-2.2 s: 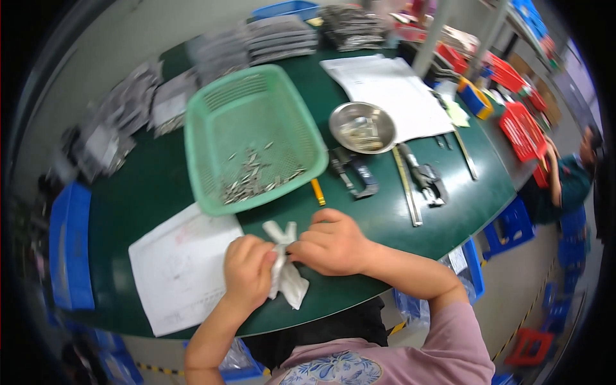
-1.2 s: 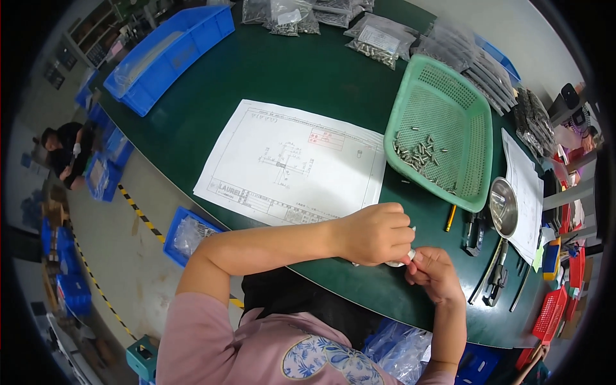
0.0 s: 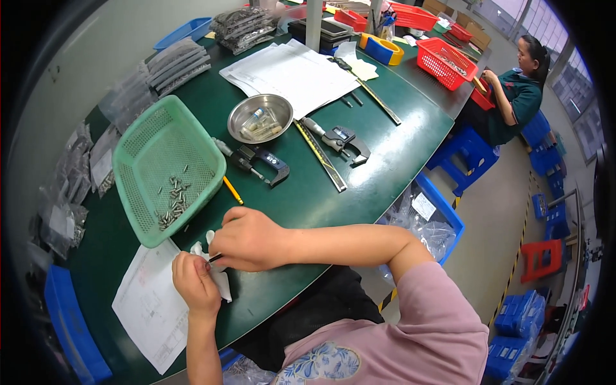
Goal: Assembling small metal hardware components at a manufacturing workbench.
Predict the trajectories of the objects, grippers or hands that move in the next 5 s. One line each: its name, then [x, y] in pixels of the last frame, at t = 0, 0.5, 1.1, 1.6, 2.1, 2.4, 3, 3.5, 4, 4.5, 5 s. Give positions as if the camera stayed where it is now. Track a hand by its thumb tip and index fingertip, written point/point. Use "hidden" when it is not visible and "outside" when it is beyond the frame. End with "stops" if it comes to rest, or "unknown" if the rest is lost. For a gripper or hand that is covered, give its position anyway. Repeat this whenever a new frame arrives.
white cotton glove: [214, 269] [221, 272] [221, 267] [215, 267] [217, 268] [253, 259] [258, 255] [258, 255] [258, 255] [258, 255] [252, 246]
green plastic basket: [168, 169] [168, 169] [168, 169] [168, 169] [168, 169] [168, 169] [171, 158] [172, 157] [176, 174] [173, 178] [171, 182]
black drill bit: [216, 258] [222, 252] [240, 231] [313, 164] [283, 157] stops
small metal sleeve: hidden [184, 228] [184, 228] [184, 228] hidden hidden hidden [181, 232] [198, 301] [224, 288] hidden
left hand: [202, 257]/[204, 268] [209, 255]/[207, 262] [194, 242]/[193, 248] [181, 247]/[178, 239] [189, 243]/[187, 231] [185, 240]/[181, 228] [186, 221]/[176, 222] [183, 236]/[181, 237] [203, 297]/[197, 295] [232, 286]/[219, 278] [269, 259]/[265, 255]
right hand: [222, 265]/[223, 254] [223, 259]/[220, 246] [237, 239]/[241, 231] [316, 172]/[314, 160] [243, 272]/[233, 266] [280, 263]/[264, 255] [222, 208]/[207, 199] [203, 195]/[199, 184] [228, 213]/[222, 202] [236, 211]/[221, 201] [278, 246]/[256, 241]

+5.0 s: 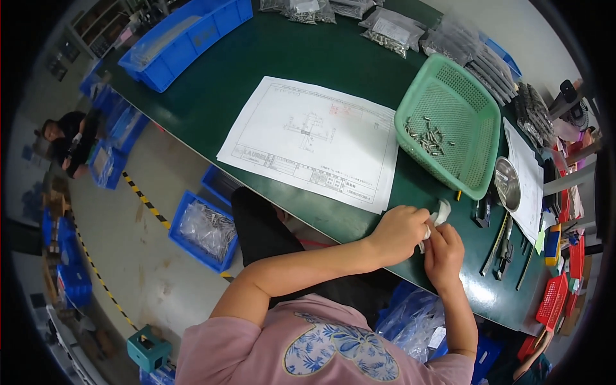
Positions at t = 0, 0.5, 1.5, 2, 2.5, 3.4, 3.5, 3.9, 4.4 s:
white cotton glove: [433, 221] [504, 249] [532, 233] [533, 226] stops
steel bowl of small tubes: [507, 184] [507, 184] [507, 184] [492, 170] [498, 182] [514, 174] [509, 174] [494, 148] [495, 154]
left hand: [416, 238]/[419, 232] [209, 249]/[210, 247] [232, 160]/[234, 167] [231, 203]/[236, 212] [220, 241]/[225, 244] [161, 168]/[168, 180] [162, 169]/[172, 185] [155, 187]/[169, 196] [182, 188]/[196, 204]
right hand: [428, 240]/[429, 220] [510, 275]/[519, 259] [504, 234]/[511, 231] [490, 204]/[492, 207] [503, 215]/[506, 220] [514, 192]/[507, 201] [511, 190]/[504, 198] [493, 187]/[487, 204] [492, 228]/[496, 230]

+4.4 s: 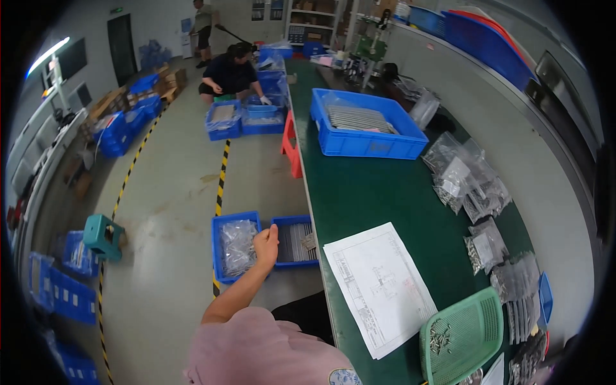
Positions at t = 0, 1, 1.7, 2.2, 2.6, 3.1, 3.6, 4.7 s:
left hand: [274, 224]/[271, 242] [275, 187]/[273, 184] [264, 185]/[262, 185] [273, 189]/[269, 191] [269, 193]/[267, 192] [273, 194]/[271, 190] [278, 197]/[276, 193] [275, 194]/[273, 196]
right hand: outside outside outside/[457, 382] [452, 378]/[456, 380] [467, 384]/[468, 383] outside/[460, 381] outside/[457, 383] outside

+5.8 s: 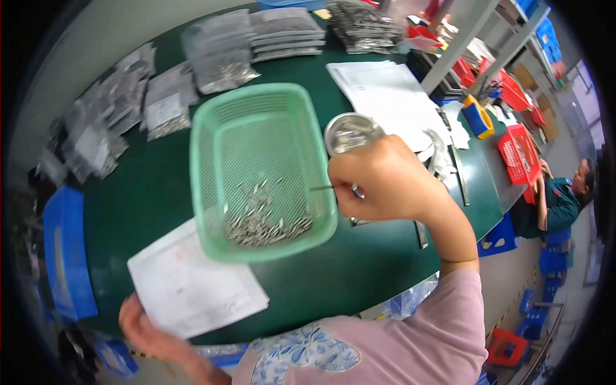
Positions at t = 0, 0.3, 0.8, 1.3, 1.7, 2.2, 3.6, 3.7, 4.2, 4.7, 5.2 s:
thin steel gauge rod: [325, 188] [284, 285] [279, 254] [320, 148] [287, 167] [274, 180] [287, 171] [285, 174] [276, 176] [317, 127] [294, 152]
small metal sleeve: hidden [264, 282] [265, 246] hidden hidden hidden hidden hidden hidden hidden hidden
left hand: [144, 312]/[136, 302] [262, 287]/[260, 280] [249, 249]/[252, 243] [265, 172]/[260, 171] [260, 170]/[263, 162] [256, 181]/[256, 175] [263, 183]/[257, 170] [262, 184]/[258, 171] [259, 181]/[255, 171] [256, 173]/[257, 165] [245, 181]/[248, 175]
right hand: [352, 185]/[350, 183] [314, 280]/[318, 280] [314, 251]/[301, 253] [335, 155]/[337, 150] [301, 164]/[305, 163] [294, 178]/[292, 177] [302, 167]/[304, 166] [300, 169]/[302, 167] [299, 180]/[294, 176] [326, 130]/[326, 130] [303, 151]/[308, 149]

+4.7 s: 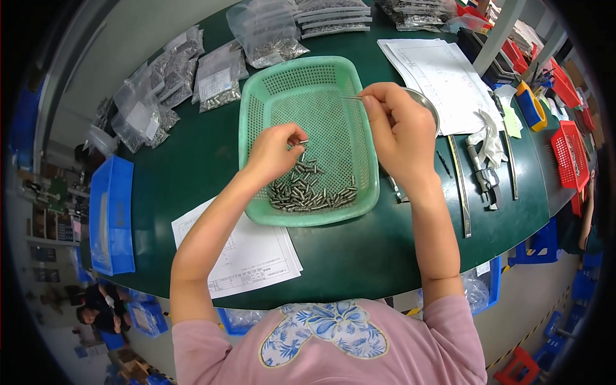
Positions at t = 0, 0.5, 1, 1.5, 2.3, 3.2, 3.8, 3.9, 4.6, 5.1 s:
thin steel gauge rod: [354, 97] [332, 122] [307, 146] [308, 136] [315, 127] [301, 149] [346, 103] [337, 109] [307, 139] [303, 146]
small metal sleeve: hidden [296, 148] [297, 148] [299, 137] [298, 131] [292, 149] hidden hidden hidden hidden
left hand: [301, 146]/[302, 138] [290, 153]/[293, 147] [292, 152]/[290, 143] [295, 142]/[294, 137] [298, 137]/[301, 130] [280, 148]/[283, 145] [291, 158]/[291, 154] [295, 162]/[298, 157] [288, 147]/[286, 138] [289, 151]/[287, 143]
right hand: [363, 101]/[364, 100] [341, 121]/[346, 119] [320, 143]/[321, 140] [323, 133]/[323, 131] [327, 127]/[332, 123] [318, 147]/[313, 145] [357, 103]/[358, 105] [350, 108]/[352, 109] [317, 137]/[321, 136] [320, 146]/[317, 145]

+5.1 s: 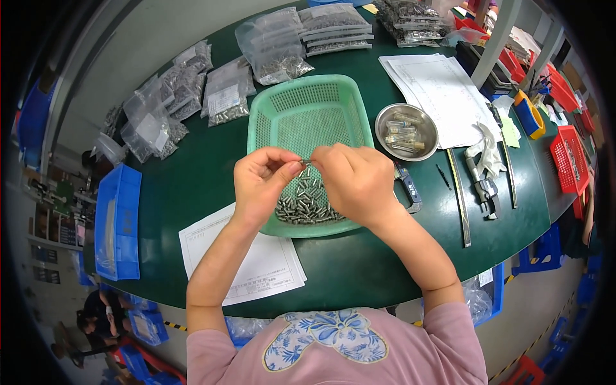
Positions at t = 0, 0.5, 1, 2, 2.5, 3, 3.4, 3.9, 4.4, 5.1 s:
thin steel gauge rod: [309, 161] [330, 136] [336, 127] [325, 158] [323, 159] [349, 131] [327, 150] [324, 154] [327, 147] [329, 145]
small metal sleeve: hidden hidden [317, 183] [311, 164] [312, 161] hidden hidden hidden hidden hidden
small metal sleeve: hidden hidden hidden hidden hidden hidden [319, 167] [311, 161] [314, 153] hidden
left hand: [296, 166]/[295, 158] [301, 158]/[301, 154] [313, 186]/[308, 181] [305, 167]/[307, 159] [306, 164]/[306, 158] [314, 181]/[315, 172] [319, 178]/[316, 171] [303, 167]/[301, 158] [307, 156]/[308, 151] [321, 174]/[318, 168]
right hand: [325, 161]/[323, 160] [340, 136]/[341, 135] [344, 131]/[347, 121] [331, 144]/[335, 160] [329, 152]/[335, 164] [357, 118]/[364, 137] [333, 135]/[344, 151] [333, 140]/[330, 155] [336, 132]/[333, 153] [337, 130]/[346, 146]

